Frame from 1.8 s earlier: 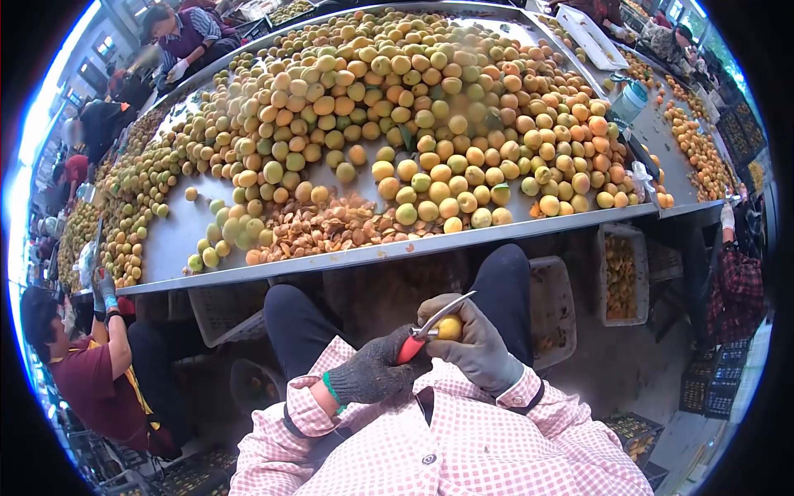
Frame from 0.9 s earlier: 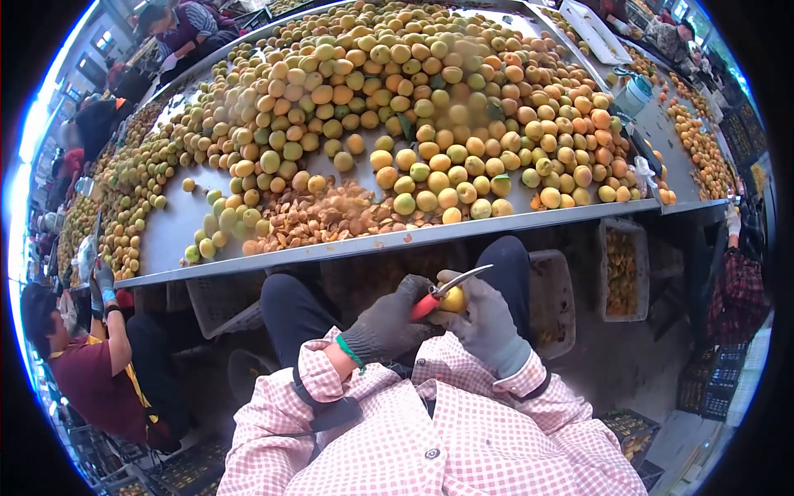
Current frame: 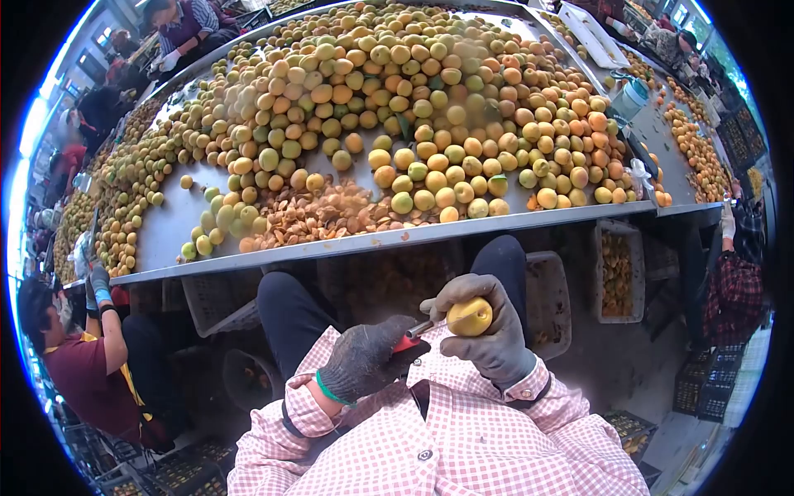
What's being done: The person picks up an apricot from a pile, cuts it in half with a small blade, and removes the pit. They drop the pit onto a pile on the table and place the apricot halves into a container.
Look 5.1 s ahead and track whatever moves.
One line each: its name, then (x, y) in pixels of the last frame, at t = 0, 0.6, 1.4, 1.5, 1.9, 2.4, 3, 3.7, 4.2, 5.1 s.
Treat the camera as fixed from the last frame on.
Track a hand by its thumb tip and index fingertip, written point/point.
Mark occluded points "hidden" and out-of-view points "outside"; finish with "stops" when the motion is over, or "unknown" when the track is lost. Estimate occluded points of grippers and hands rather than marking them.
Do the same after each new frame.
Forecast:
small curved knife with red handle: (412, 335) (408, 338) (420, 306) (427, 312) (402, 310) (412, 305) (415, 318) (425, 299) (417, 302) (422, 292)
yellow-orange apricot: (469, 317) (459, 314) (455, 291) (460, 291) (491, 260) (461, 287) (466, 301) (458, 289) (464, 270) (439, 299)
left hand: (428, 354)/(419, 326) (411, 357)/(411, 324) (427, 322)/(418, 301) (432, 325)/(422, 303) (414, 326)/(407, 311) (424, 325)/(420, 309) (416, 328)/(419, 311) (428, 315)/(417, 298) (427, 317)/(421, 303) (443, 328)/(428, 273)
right hand: (438, 353)/(457, 297) (429, 346)/(444, 298) (423, 319)/(429, 269) (447, 312)/(434, 267) (491, 273)/(480, 233) (450, 315)/(451, 261) (443, 330)/(453, 283) (437, 310)/(448, 268) (498, 269)/(460, 245) (441, 284)/(423, 279)

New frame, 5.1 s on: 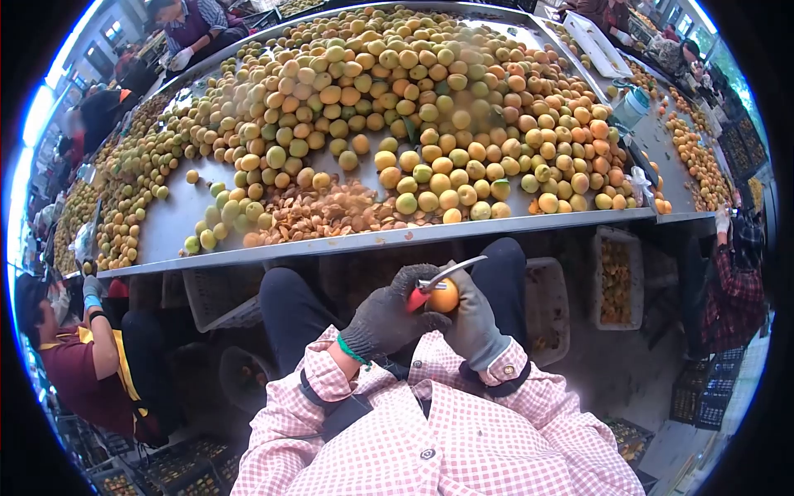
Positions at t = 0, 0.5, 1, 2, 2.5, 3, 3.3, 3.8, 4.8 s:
small curved knife with red handle: (426, 288) (440, 323) (414, 287) (406, 278) (384, 267) (351, 257) (376, 265) (362, 260) (315, 269)
yellow-orange apricot: (442, 295) (437, 296) (431, 297) (420, 292) (415, 296) (377, 285) (402, 308) (408, 347) (417, 328)
left hand: (445, 323)/(431, 270) (445, 334)/(455, 291) (440, 323)/(428, 257) (434, 307)/(423, 262) (407, 275)/(429, 272) (367, 270)/(394, 270) (408, 308)/(400, 281) (400, 273)/(414, 286) (323, 255)/(369, 261)
right hand: (444, 280)/(427, 276) (412, 314)/(426, 288) (440, 274)/(432, 269) (423, 283)/(422, 274) (421, 289)/(425, 285) (410, 284)/(409, 253) (395, 306)/(404, 281) (409, 323)/(384, 333) (421, 320)/(407, 304)

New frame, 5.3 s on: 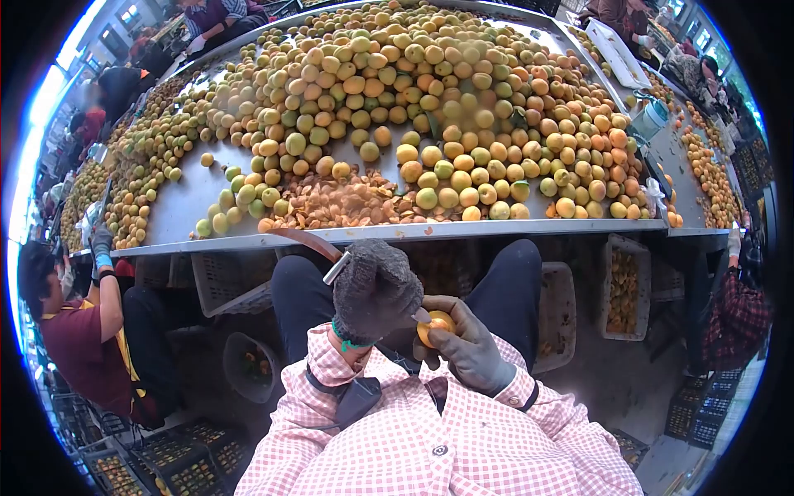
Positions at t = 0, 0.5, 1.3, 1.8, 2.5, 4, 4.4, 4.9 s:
small curved knife with red handle: (341, 264) (343, 264) (369, 262) (367, 248) (302, 273) (295, 256) (313, 252) (389, 283)
yellow-orange apricot: (435, 329) (437, 329) (437, 325) (431, 319) (417, 296) hidden hidden hidden
yellow apricot: (407, 154) (407, 154) (407, 154) (407, 154) (407, 154) hidden (392, 154) (402, 256)
left hand: (357, 258)/(390, 282) (365, 265)/(391, 284) (398, 260)/(432, 260) (382, 235)/(403, 246) (308, 256)/(312, 271) (308, 249)/(320, 253) (328, 246)/(339, 250) (405, 288)/(395, 264)
right hand: (437, 328)/(420, 305) (436, 332)/(422, 307) (429, 326)/(425, 304) (410, 337)/(419, 306) (426, 259)/(411, 268) (357, 154)/(355, 131) (397, 171)/(403, 151) (383, 270)/(388, 255)

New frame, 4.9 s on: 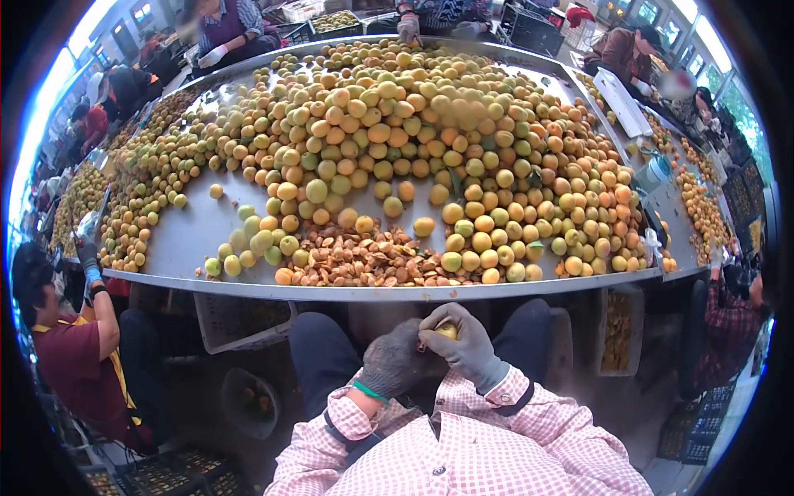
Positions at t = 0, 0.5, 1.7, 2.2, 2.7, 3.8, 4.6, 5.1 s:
small curved knife with red handle: (419, 346) (452, 359) (460, 368) (455, 366) (469, 354) (458, 374) (435, 343) (458, 359)
yellow apricot: (445, 331) (491, 371) (511, 370) (511, 367) (508, 357) (541, 365) (557, 316) (534, 349)
left hand: (435, 351)/(426, 328) (455, 369)/(451, 352) (471, 383)/(465, 358) (467, 382)/(459, 355) (478, 378)/(472, 348) (456, 378)/(466, 351) (461, 362)/(454, 343) (461, 374)/(457, 354)
right hand: (420, 338)/(424, 323) (472, 365)/(463, 349) (474, 391)/(480, 364) (469, 385)/(480, 360) (475, 371)/(476, 349) (511, 382)/(512, 351) (533, 327)/(526, 293) (493, 372)/(503, 327)

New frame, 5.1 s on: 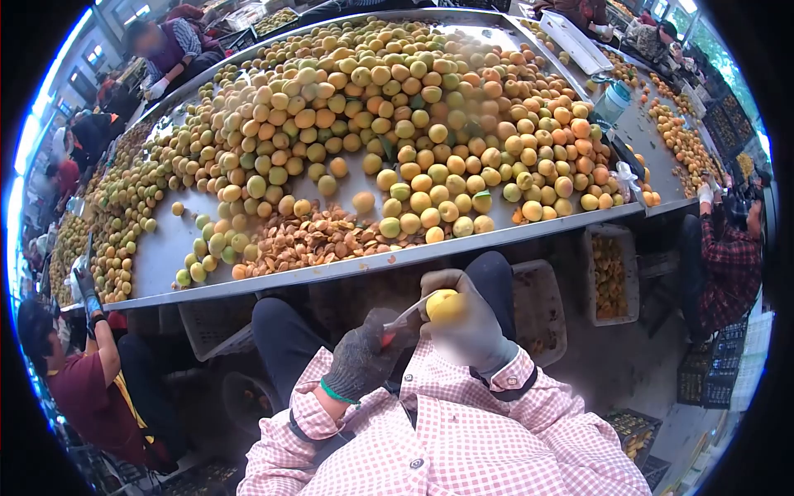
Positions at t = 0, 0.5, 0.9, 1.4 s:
small curved knife with red handle: (395, 326) (394, 340) (398, 309) (402, 307)
yellow apricot: (444, 306) (440, 316) (425, 297) (427, 287)
left hand: (401, 342)/(392, 321) (406, 350)/(403, 323) (413, 324)/(399, 301) (417, 321)/(401, 302)
right hand: (419, 337)/(427, 286) (414, 345)/(426, 296) (405, 316)/(411, 281) (428, 302)/(411, 269)

